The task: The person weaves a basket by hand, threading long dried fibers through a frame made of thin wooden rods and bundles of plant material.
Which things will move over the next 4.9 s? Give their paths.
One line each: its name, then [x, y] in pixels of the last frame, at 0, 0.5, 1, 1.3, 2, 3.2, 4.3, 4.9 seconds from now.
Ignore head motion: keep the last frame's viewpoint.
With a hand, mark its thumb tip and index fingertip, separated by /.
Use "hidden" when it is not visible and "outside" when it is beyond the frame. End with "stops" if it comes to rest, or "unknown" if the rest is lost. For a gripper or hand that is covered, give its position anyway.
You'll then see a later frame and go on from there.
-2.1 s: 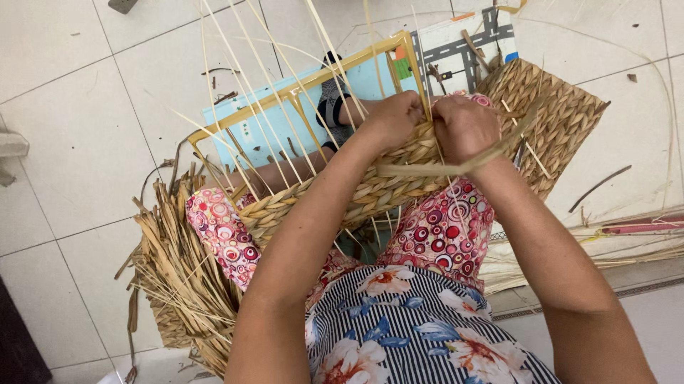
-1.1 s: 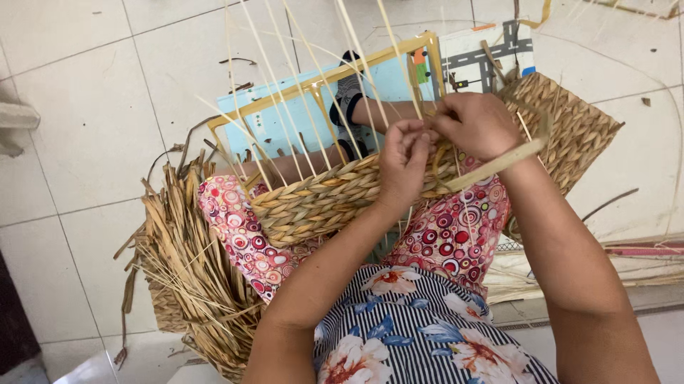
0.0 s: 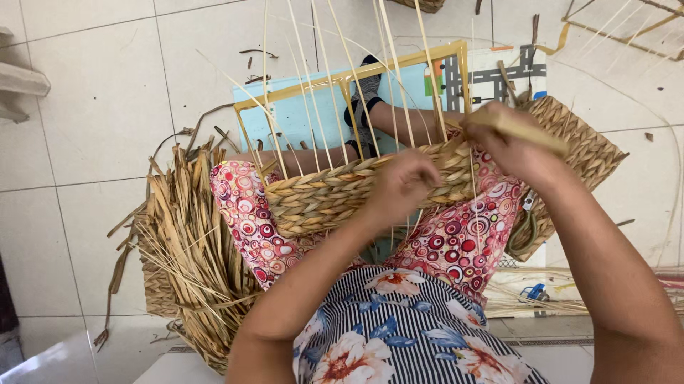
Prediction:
partly woven basket on a rod frame: [361, 155] [360, 154] [361, 155] [360, 152] [362, 156] [361, 155] [373, 151] [397, 144]
long dried fiber strand: [524, 130] [508, 124] [463, 115] [386, 169] [297, 157] [314, 206] [289, 240] [321, 281]
left hand: [436, 188]/[443, 186] [456, 146]/[455, 142] [447, 143]/[447, 118] [380, 185]/[383, 159] [329, 183]/[316, 167] [397, 196]/[400, 187] [386, 214]/[387, 203] [230, 223]/[231, 220]
right hand: [461, 133]/[458, 136] [466, 132]/[465, 141] [457, 146]/[450, 142] [452, 131]/[448, 130] [451, 123]/[449, 128] [435, 135]/[441, 130] [448, 119]/[446, 115] [480, 117]/[480, 109]

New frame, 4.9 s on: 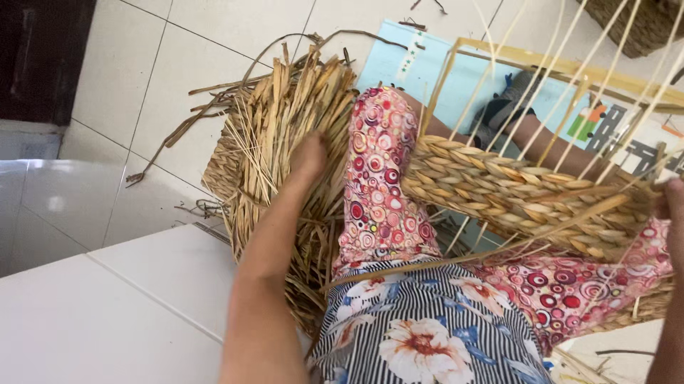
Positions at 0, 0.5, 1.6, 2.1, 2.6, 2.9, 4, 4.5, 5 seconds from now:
partly woven basket on a rod frame: [540, 165] [556, 155] [549, 157] [544, 157] [544, 157] [544, 157] [533, 156] [517, 153] [517, 154]
long dried fiber strand: [497, 251] [497, 251] [497, 251] [497, 251] [497, 251] [497, 251] [497, 251] [497, 251] [490, 213]
long dried fiber strand: hidden hidden hidden hidden [342, 107] [375, 115] [419, 154] [421, 163] [423, 158]
left hand: [324, 145]/[323, 144] [326, 131]/[329, 127] [332, 125]/[332, 126] [340, 134]/[336, 127] [330, 132]/[329, 125] [350, 136]/[356, 131] [606, 188]/[616, 175] [584, 172]/[582, 171] [592, 187]/[596, 174]
right hand: [647, 187]/[650, 180] [672, 184]/[668, 176] [643, 185]/[640, 184] [582, 184]/[581, 178] [528, 180]/[524, 169] [485, 179]/[487, 160] [650, 182]/[654, 178] [608, 196]/[612, 194] [614, 163]/[614, 168]

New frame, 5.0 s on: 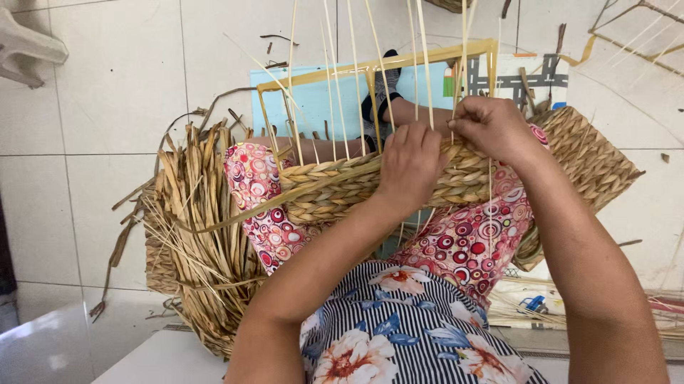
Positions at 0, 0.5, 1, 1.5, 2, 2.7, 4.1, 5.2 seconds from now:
long dried fiber strand: [367, 219] [351, 188] [335, 158] [316, 150] [247, 143] hidden [276, 173] [266, 202]
long dried fiber strand: [299, 192] [279, 203] [261, 213] [261, 213] [261, 213] [280, 217] [312, 112] [302, 150]
left hand: [440, 156]/[437, 144] [404, 144]/[406, 130] [423, 135]/[422, 129] [442, 152]/[454, 156] [369, 103]/[374, 73] [369, 159]/[376, 153] [396, 214]/[395, 200] [398, 151]/[397, 137]
right hand: [454, 123]/[458, 125] [449, 127]/[455, 124] [445, 137]/[448, 135] [439, 131]/[437, 138] [436, 146]/[438, 142] [434, 130]/[440, 128] [421, 140]/[430, 135] [422, 147]/[417, 142]

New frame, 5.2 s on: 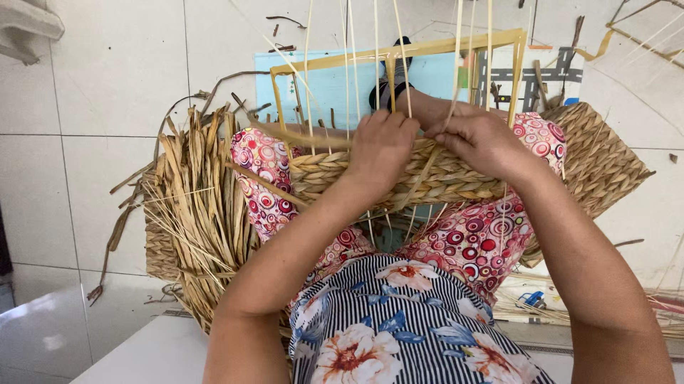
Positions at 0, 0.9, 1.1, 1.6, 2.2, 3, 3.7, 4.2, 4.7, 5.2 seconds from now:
long dried fiber strand: [278, 192] [285, 149] [292, 158] [277, 143] [232, 110] [276, 120] [269, 106] [349, 228] [367, 192] [367, 192]
long dried fiber strand: [315, 141] [312, 129] [323, 111] [322, 112] [323, 117] [324, 122] [316, 122] [329, 121] [346, 41] [362, 29]
left hand: [412, 145]/[412, 131] [395, 138]/[398, 130] [404, 133]/[403, 138] [413, 142]/[423, 146] [385, 160]/[391, 147] [386, 147]/[388, 138] [381, 147]/[384, 141] [322, 273]/[325, 268] [409, 101]/[413, 89] [385, 144]/[387, 135]
right hand: [437, 142]/[431, 137] [416, 138]/[421, 130] [429, 138]/[437, 132] [418, 140]/[415, 131] [416, 131]/[414, 126] [414, 142]/[413, 131] [406, 147]/[402, 136] [399, 137]/[401, 132] [414, 121]/[416, 118] [410, 134]/[406, 129]

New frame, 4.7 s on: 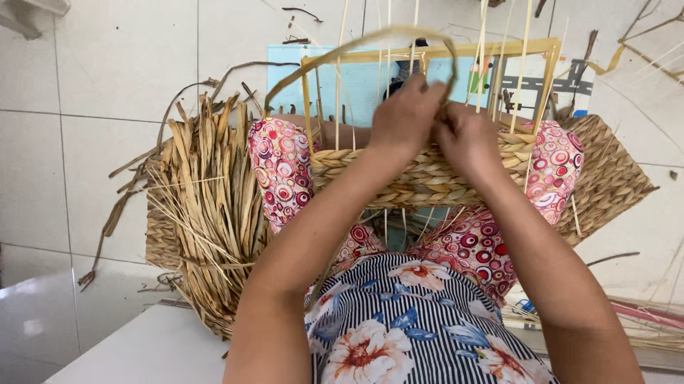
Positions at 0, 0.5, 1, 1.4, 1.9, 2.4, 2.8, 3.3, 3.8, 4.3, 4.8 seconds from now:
partly woven basket on a rod frame: [424, 141] [426, 141] [430, 142] [428, 141] [435, 139] [427, 142] [434, 140] [428, 140] [432, 139] [440, 135] [437, 132]
long dried fiber strand: [374, 37] [390, 27] [365, 133] [333, 219] [410, 149] [381, 161] [378, 170] [375, 181] [372, 190] [371, 199] [375, 201]
left hand: [431, 103]/[436, 91] [403, 144]/[405, 135] [392, 183]/[391, 170] [373, 168]/[383, 165] [391, 176]/[391, 170] [359, 140]/[363, 131] [411, 122]/[417, 109] [392, 151]/[412, 155] [341, 168]/[343, 162] [221, 193]/[223, 190] [254, 169]/[254, 169]
right hand: [433, 124]/[435, 120] [427, 136]/[423, 130] [322, 200]/[327, 179] [290, 321]/[264, 311] [432, 125]/[437, 118] [406, 143]/[410, 135] [426, 147]/[428, 141] [413, 140]/[412, 134] [412, 133]/[407, 127] [430, 129]/[432, 117] [453, 118]/[456, 116]

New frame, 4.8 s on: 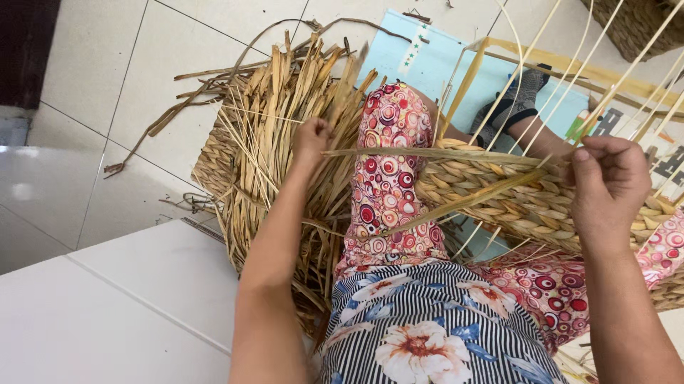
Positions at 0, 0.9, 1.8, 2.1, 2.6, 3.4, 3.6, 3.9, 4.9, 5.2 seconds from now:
long dried fiber strand: [454, 206] [454, 206] [454, 206] [379, 155] [349, 162] hidden hidden hidden hidden hidden
long dried fiber strand: [340, 107] [370, 156] [402, 133] [410, 139] [387, 134] [402, 153] [395, 149] [380, 144] [420, 120] [416, 141]
left hand: [330, 129]/[328, 130] [512, 171]/[518, 136] [515, 160]/[516, 157] [494, 185]/[493, 171] [473, 141]/[471, 133] [502, 151]/[501, 173] [518, 169]/[525, 155] [470, 144]/[474, 139] [489, 177]/[492, 171] [482, 163]/[486, 153]
right hand: [582, 154]/[588, 154] [555, 167]/[566, 163] [538, 169]/[539, 162] [533, 153]/[532, 144] [505, 166]/[512, 153] [517, 158]/[519, 150] [511, 163]/[507, 155] [515, 153]/[512, 146] [490, 156]/[498, 151] [505, 154]/[512, 150]

